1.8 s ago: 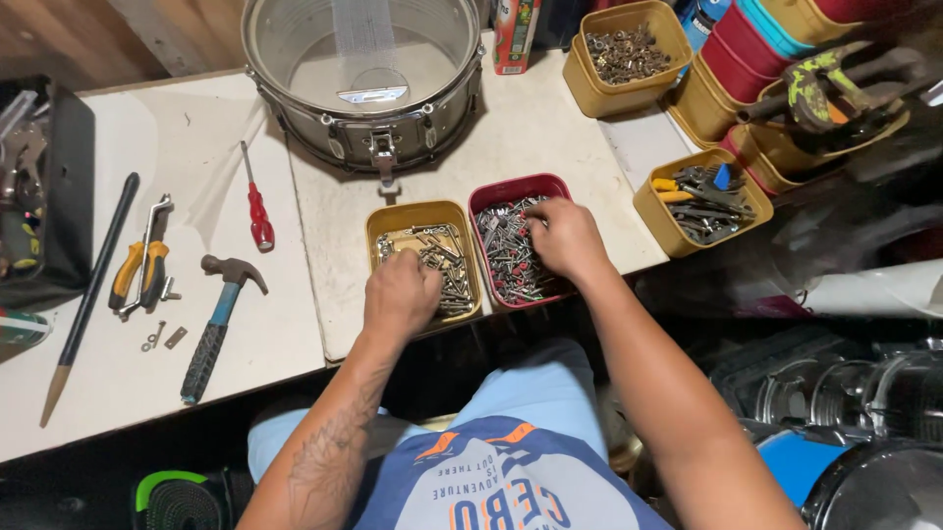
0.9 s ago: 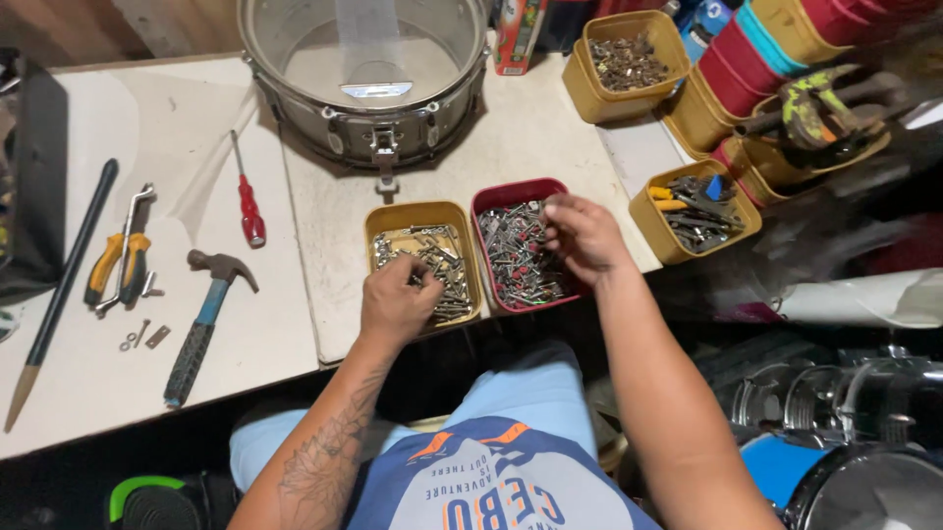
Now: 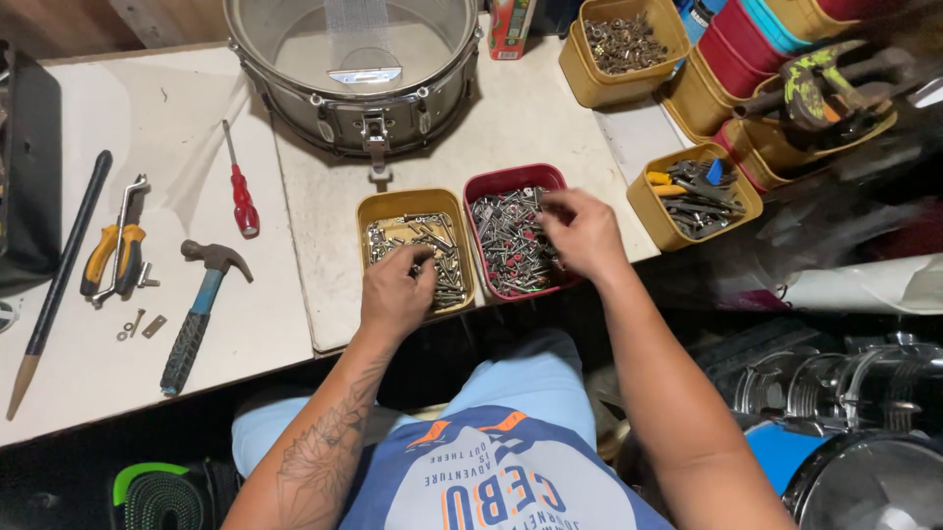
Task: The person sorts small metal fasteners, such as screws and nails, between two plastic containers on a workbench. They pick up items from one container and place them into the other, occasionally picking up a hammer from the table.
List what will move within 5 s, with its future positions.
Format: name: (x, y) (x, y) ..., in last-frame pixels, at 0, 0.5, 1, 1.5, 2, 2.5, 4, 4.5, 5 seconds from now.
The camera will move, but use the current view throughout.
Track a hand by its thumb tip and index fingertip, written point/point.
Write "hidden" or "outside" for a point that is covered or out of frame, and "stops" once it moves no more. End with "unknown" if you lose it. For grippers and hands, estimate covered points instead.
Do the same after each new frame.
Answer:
right hand: (540, 219)/(541, 199) (496, 256)/(503, 248) (544, 222)/(540, 208) (505, 273)/(504, 259) (516, 262)/(514, 251) (501, 258)/(510, 249) (451, 265)/(454, 250) stops

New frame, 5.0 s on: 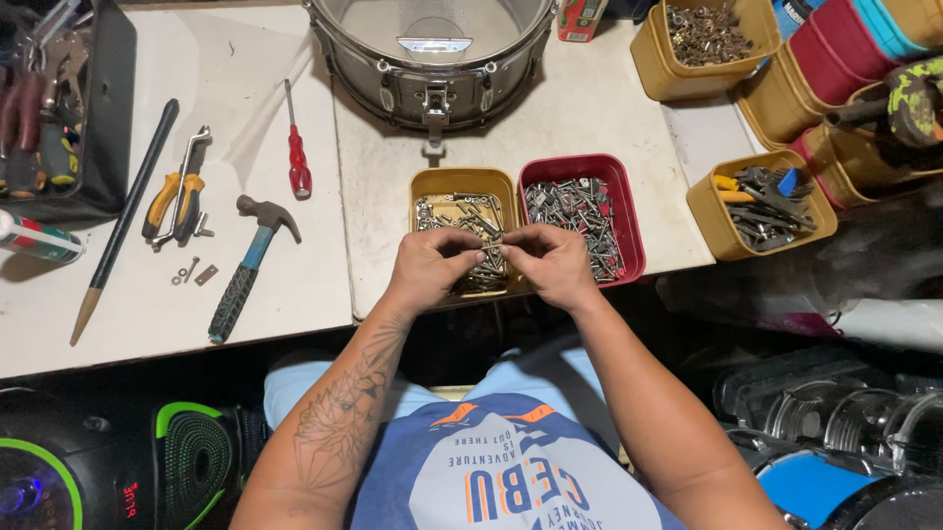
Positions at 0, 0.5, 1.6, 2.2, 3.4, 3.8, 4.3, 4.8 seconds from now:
left hand: (483, 256)/(482, 239) (481, 257)/(480, 239) (478, 252)/(480, 238) (479, 259)/(477, 236) (481, 253)/(481, 244) (478, 247)/(479, 248) (478, 257)/(481, 255) (474, 254)/(469, 272)
right hand: (504, 250)/(505, 235) (501, 248)/(502, 236) (498, 246)/(497, 246) (497, 246)/(496, 249) (500, 246)/(500, 251) (503, 246)/(501, 249) (499, 253)/(498, 257) (490, 263)/(493, 262)

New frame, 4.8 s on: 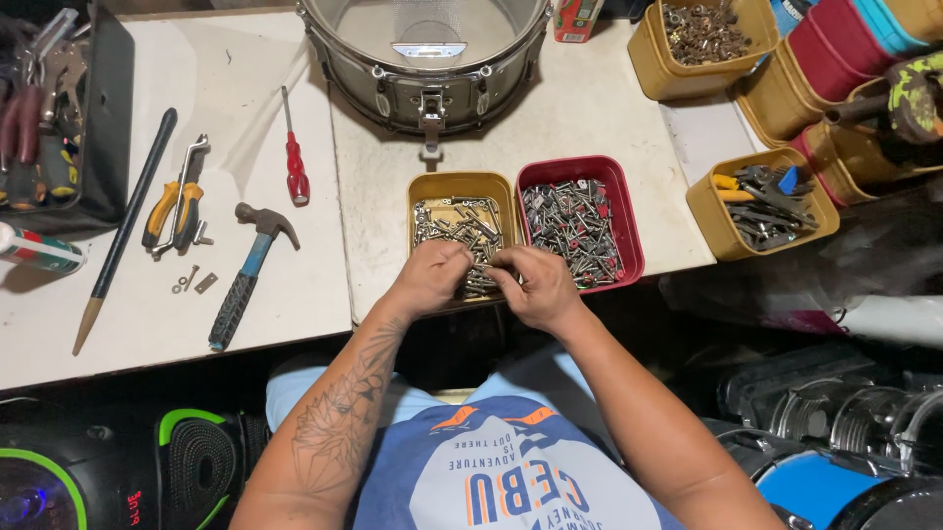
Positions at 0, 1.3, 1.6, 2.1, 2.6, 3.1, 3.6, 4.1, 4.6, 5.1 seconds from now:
small metal screw: (488, 266) (529, 231) (525, 233) (522, 235) (495, 238) (488, 248) stops
small metal lug nut: hidden hidden hidden hidden (481, 222) (477, 245) (479, 247) (478, 245) (480, 248) (479, 253)
left hand: (472, 257)/(467, 276) (443, 206)/(440, 212) (454, 204)/(451, 216) (451, 192)/(447, 203) (476, 225)/(472, 220) (475, 248)/(478, 232) (475, 248)/(481, 235) (477, 245)/(481, 240) (478, 246)/(481, 244) (477, 258)/(484, 243)
right hand: (488, 267)/(490, 266) (533, 235)/(529, 232) (528, 239)/(525, 235) (526, 241)/(522, 237) (497, 251)/(495, 241) (492, 255)/(491, 250) stops

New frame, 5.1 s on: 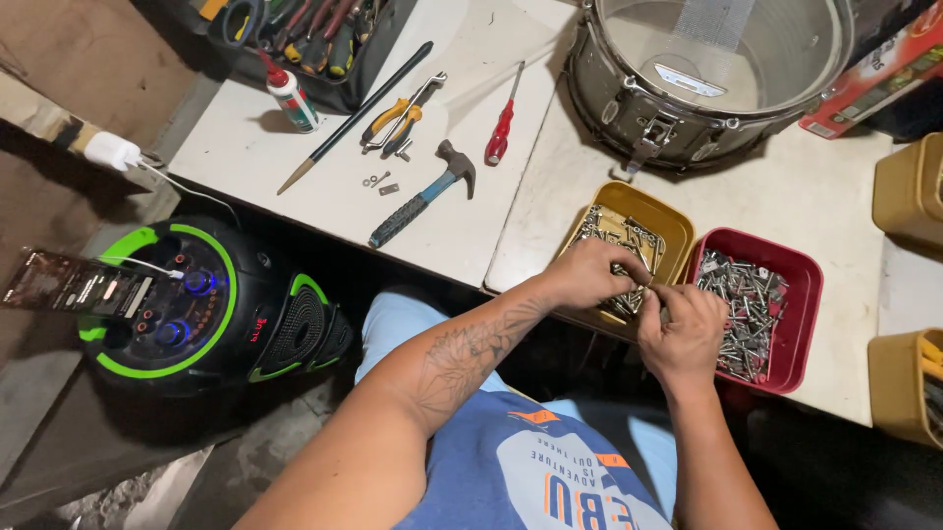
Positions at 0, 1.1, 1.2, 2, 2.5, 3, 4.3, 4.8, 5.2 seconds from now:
left hand: (635, 285)/(648, 276) (642, 290)/(649, 267) (653, 274)/(641, 275) (646, 286)/(646, 277) (644, 273)/(635, 278) (642, 297)/(646, 276) (640, 304)/(647, 291) (637, 297)/(644, 284) (638, 296)/(641, 284)
right hand: (649, 293)/(653, 292) (654, 292)/(656, 291) (654, 292)/(657, 290) (651, 292)/(654, 291) (655, 295)/(655, 286) (658, 296)/(660, 296) (664, 291)/(666, 314) (654, 294)/(655, 308) (657, 296)/(657, 290)

